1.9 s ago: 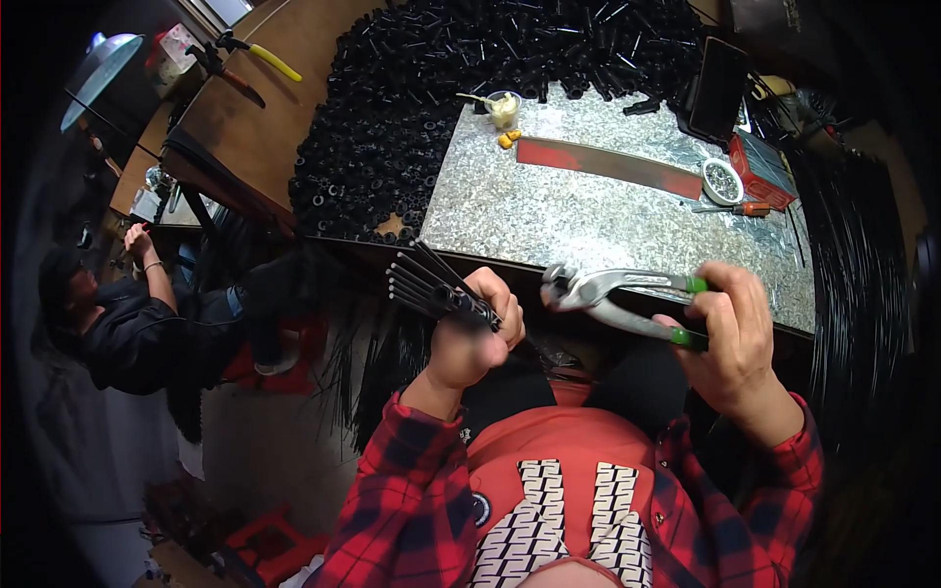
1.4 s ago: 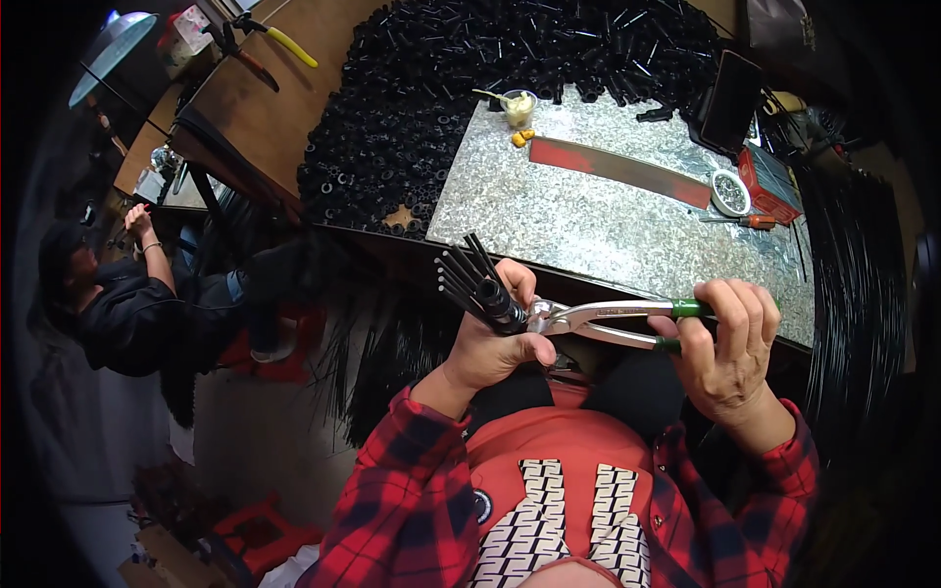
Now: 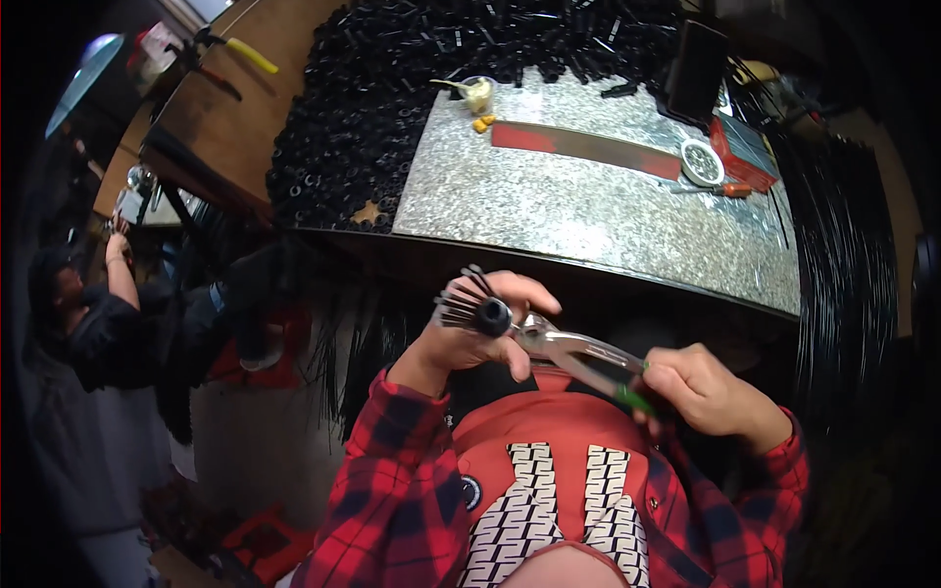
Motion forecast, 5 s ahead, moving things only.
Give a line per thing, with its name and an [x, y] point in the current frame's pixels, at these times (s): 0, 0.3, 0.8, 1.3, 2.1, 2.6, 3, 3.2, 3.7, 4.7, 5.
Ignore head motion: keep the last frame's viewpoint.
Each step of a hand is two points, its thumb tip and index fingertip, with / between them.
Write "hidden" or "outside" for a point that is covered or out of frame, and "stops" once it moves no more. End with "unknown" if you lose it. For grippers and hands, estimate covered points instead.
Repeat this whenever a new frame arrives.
green-handled pincers: [585, 357] [582, 331] [589, 336] [582, 330] [687, 174] [673, 146] [687, 123] [673, 151] [569, 306] [545, 282] [552, 331]
bundle of black umbrella ribs: [479, 309] [480, 294] [509, 296] [513, 291] [479, 293] [489, 316] [490, 307] [495, 301] [511, 303] [462, 302] [440, 299]
left hand: [517, 383]/[545, 308] [526, 373]/[544, 298] [548, 376]/[558, 309] [556, 370]/[548, 311] [543, 339]/[524, 283] [551, 358]/[537, 297] [550, 352]/[534, 290] [558, 345]/[535, 280] [565, 351]/[543, 275] [511, 368]/[521, 271] [494, 365]/[515, 283]
right hand: [648, 382]/[654, 388] [640, 372]/[657, 315] [643, 369]/[634, 316] [628, 352]/[615, 325] [704, 204]/[706, 199] [704, 165]/[708, 162] [696, 155]/[701, 157] [645, 195]/[644, 201] [544, 325]/[539, 308] [561, 354]/[569, 302] [628, 348]/[589, 297]

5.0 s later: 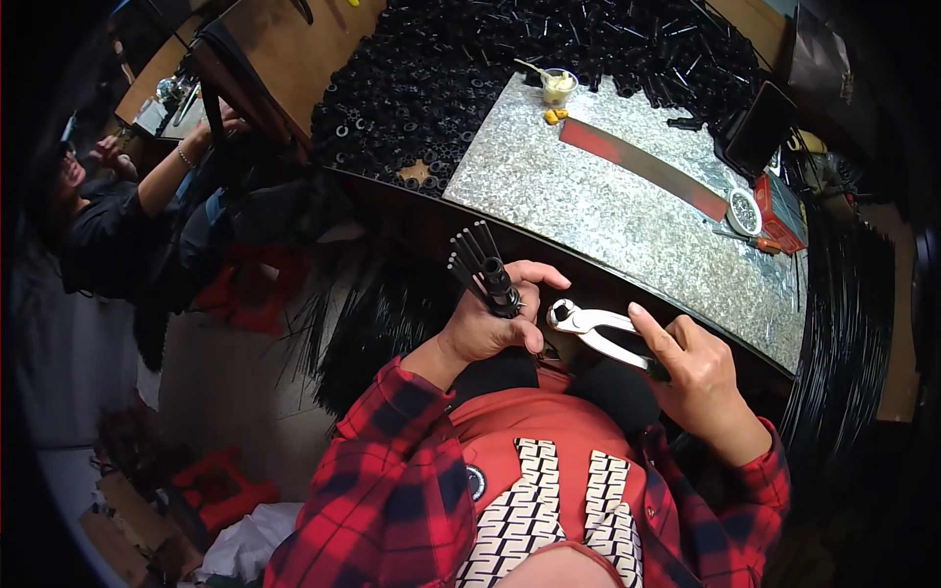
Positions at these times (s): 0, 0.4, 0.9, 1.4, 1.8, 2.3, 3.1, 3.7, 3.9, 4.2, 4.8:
green-handled pincers: [612, 334] [610, 335] [612, 335] [619, 337] [614, 335] [608, 342] [615, 303] [686, 261] stops
bundle of black umbrella ribs: [488, 276] [511, 284] [515, 287] [528, 289] [532, 286] [494, 284] [449, 246] [543, 294] [671, 327] [728, 312] [629, 317]
left hand: [535, 355]/[562, 278] [552, 360]/[583, 301] [558, 364]/[587, 299] [574, 370]/[591, 297] [589, 351]/[580, 293] [557, 364]/[569, 286] [449, 282]/[528, 247] [370, 193]/[447, 188] [462, 225]/[560, 250] [612, 345]/[611, 329] [680, 242]/[683, 228]
right hand: [652, 366]/[635, 309] [646, 358]/[634, 307] [643, 359]/[636, 303] [651, 357]/[643, 306] [656, 364]/[641, 305] [648, 373]/[640, 311] [642, 354]/[648, 283] [604, 410]/[617, 337] [749, 391]/[736, 331] [672, 341]/[672, 341] [593, 363]/[598, 330]

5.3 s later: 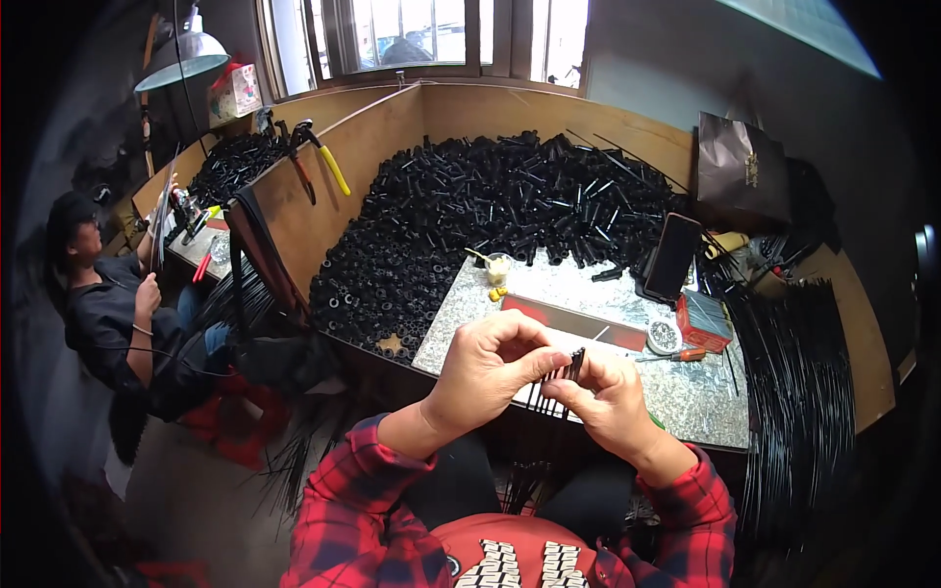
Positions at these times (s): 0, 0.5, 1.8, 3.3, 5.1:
bundle of black umbrella ribs: [553, 400] [573, 391] [574, 392] [566, 419] [558, 395]
left hand: [557, 355]/[555, 350] [467, 281]/[463, 276] outside [565, 384]/[560, 373] [410, 303]/[407, 297]
right hand: [547, 384]/[570, 393] [573, 385]/[575, 386] [569, 393]/[574, 394] [562, 403]/[557, 402] [563, 376]/[565, 368]

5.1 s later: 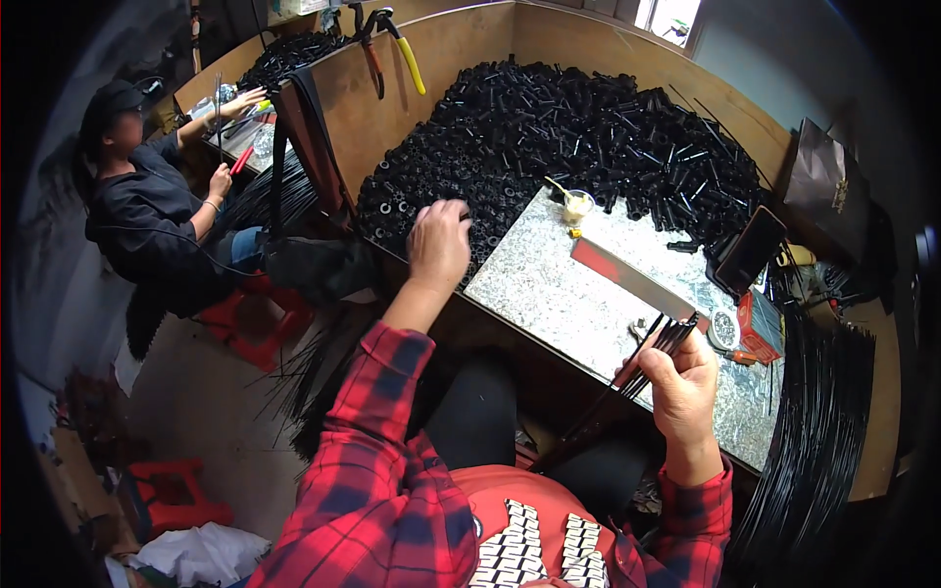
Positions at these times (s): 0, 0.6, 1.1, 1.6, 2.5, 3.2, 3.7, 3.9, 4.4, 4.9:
bundle of black umbrella ribs: [635, 370] [639, 368] [628, 375] [634, 371] [634, 390] [634, 381] [611, 330] [606, 332] [565, 346] [536, 344]
round black plastic cap: hidden [544, 236] [644, 309] [649, 313] [644, 328] [647, 320] [604, 304] [595, 315] [564, 329] [535, 333]
left hand: [477, 223]/[476, 216] [542, 250]/[544, 226] [630, 324]/[648, 292] [638, 331]/[654, 301] [643, 343]/[663, 314] [653, 327]/[663, 276] [609, 328]/[617, 294] [606, 340]/[611, 303] [592, 349]/[590, 325] [560, 329]/[548, 322]
right hand: [647, 352]/[648, 343] [643, 353]/[641, 341] [632, 361]/[626, 336] [627, 356]/[624, 350] [634, 368]/[609, 366] [627, 368]/[609, 357] [597, 349]/[605, 354] [591, 354]/[601, 360] [567, 356]/[579, 359] [547, 396]/[569, 389]

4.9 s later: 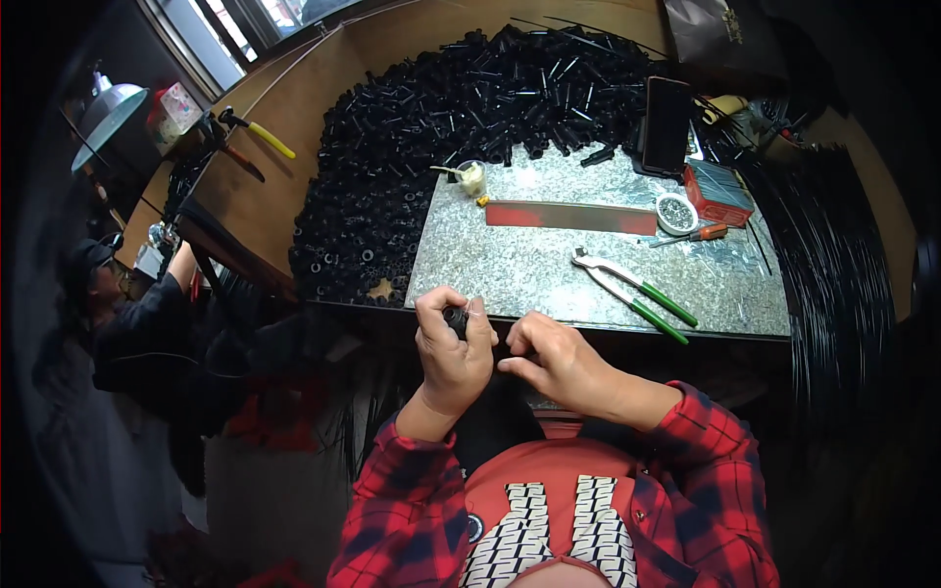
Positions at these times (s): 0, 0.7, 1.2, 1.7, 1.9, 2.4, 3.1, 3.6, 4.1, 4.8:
green-handled pincers: [629, 290] [642, 282] [640, 285] [557, 322] [545, 336] [543, 379] [552, 418] [537, 387] [545, 375] [658, 168]
bundle of black umbrella ribs: [460, 326] [449, 337] [469, 349] [505, 351] [502, 350] [503, 372] [510, 387] [511, 380] [509, 373] [506, 387]
round black plastic cap: [454, 318] [444, 332] [467, 342] [500, 347] [497, 346] [498, 368] [507, 383] [508, 376] [506, 369] [503, 384]
left hand: [477, 302]/[461, 301] [467, 318]/[467, 324] [496, 332]/[482, 336] [551, 366]/[506, 314] [552, 353]/[514, 319] [554, 402]/[528, 354] [532, 439]/[540, 386] [552, 419]/[542, 365] [555, 400]/[537, 348] [544, 436]/[525, 337]
right hand: [509, 366]/[525, 350] [627, 312]/[646, 302] [611, 328]/[638, 319] [623, 305]/[627, 282] [619, 322]/[626, 303] [613, 394]/[632, 376] [614, 432]/[619, 445] [635, 402]/[592, 365] [617, 388]/[613, 369] [688, 204]/[695, 203]

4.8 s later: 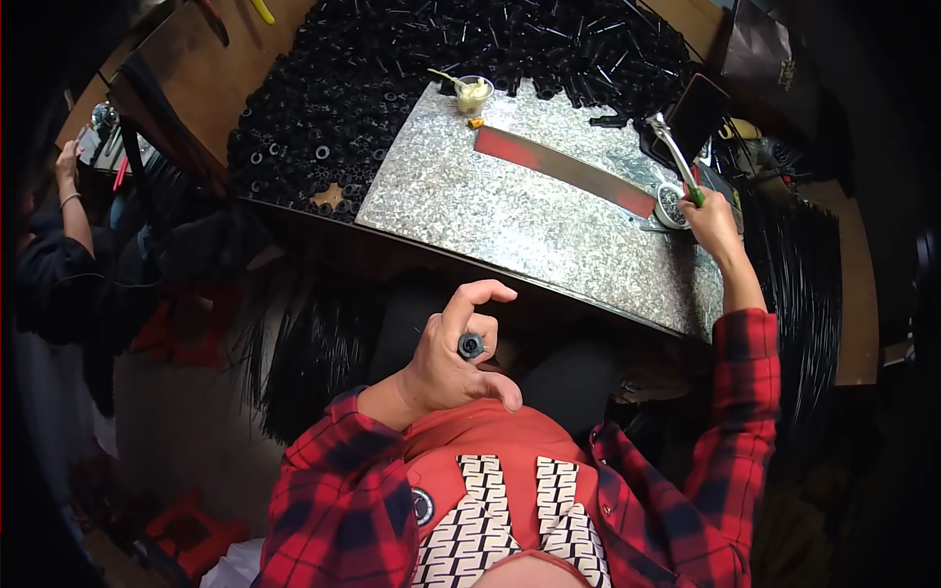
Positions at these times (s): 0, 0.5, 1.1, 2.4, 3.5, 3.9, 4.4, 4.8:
green-handled pincers: [678, 159] [650, 165] [640, 237] [580, 341] [531, 277] [517, 343] [534, 341] [530, 348]
bundle of black umbrella ribs: [473, 350] [468, 348] [486, 341] [492, 352] [430, 327] [425, 321] [446, 327] [444, 326]
round black plastic cap: [470, 345] [465, 344] [485, 336] [490, 347] [427, 322] [421, 315] [443, 322] [440, 320]
left hand: [515, 417]/[501, 293] [514, 415]/[497, 291] [542, 399]/[504, 276] [542, 412]/[513, 288] [494, 383]/[455, 260] [495, 367]/[452, 260] [516, 365]/[474, 271] [513, 369]/[472, 269]
right hand: [683, 201]/[689, 203] [669, 198]/[676, 195] [589, 280]/[587, 283] [517, 351]/[516, 347] [514, 355]/[522, 313] [569, 365]/[549, 310] [592, 348]/[572, 301] [586, 371]/[563, 314]

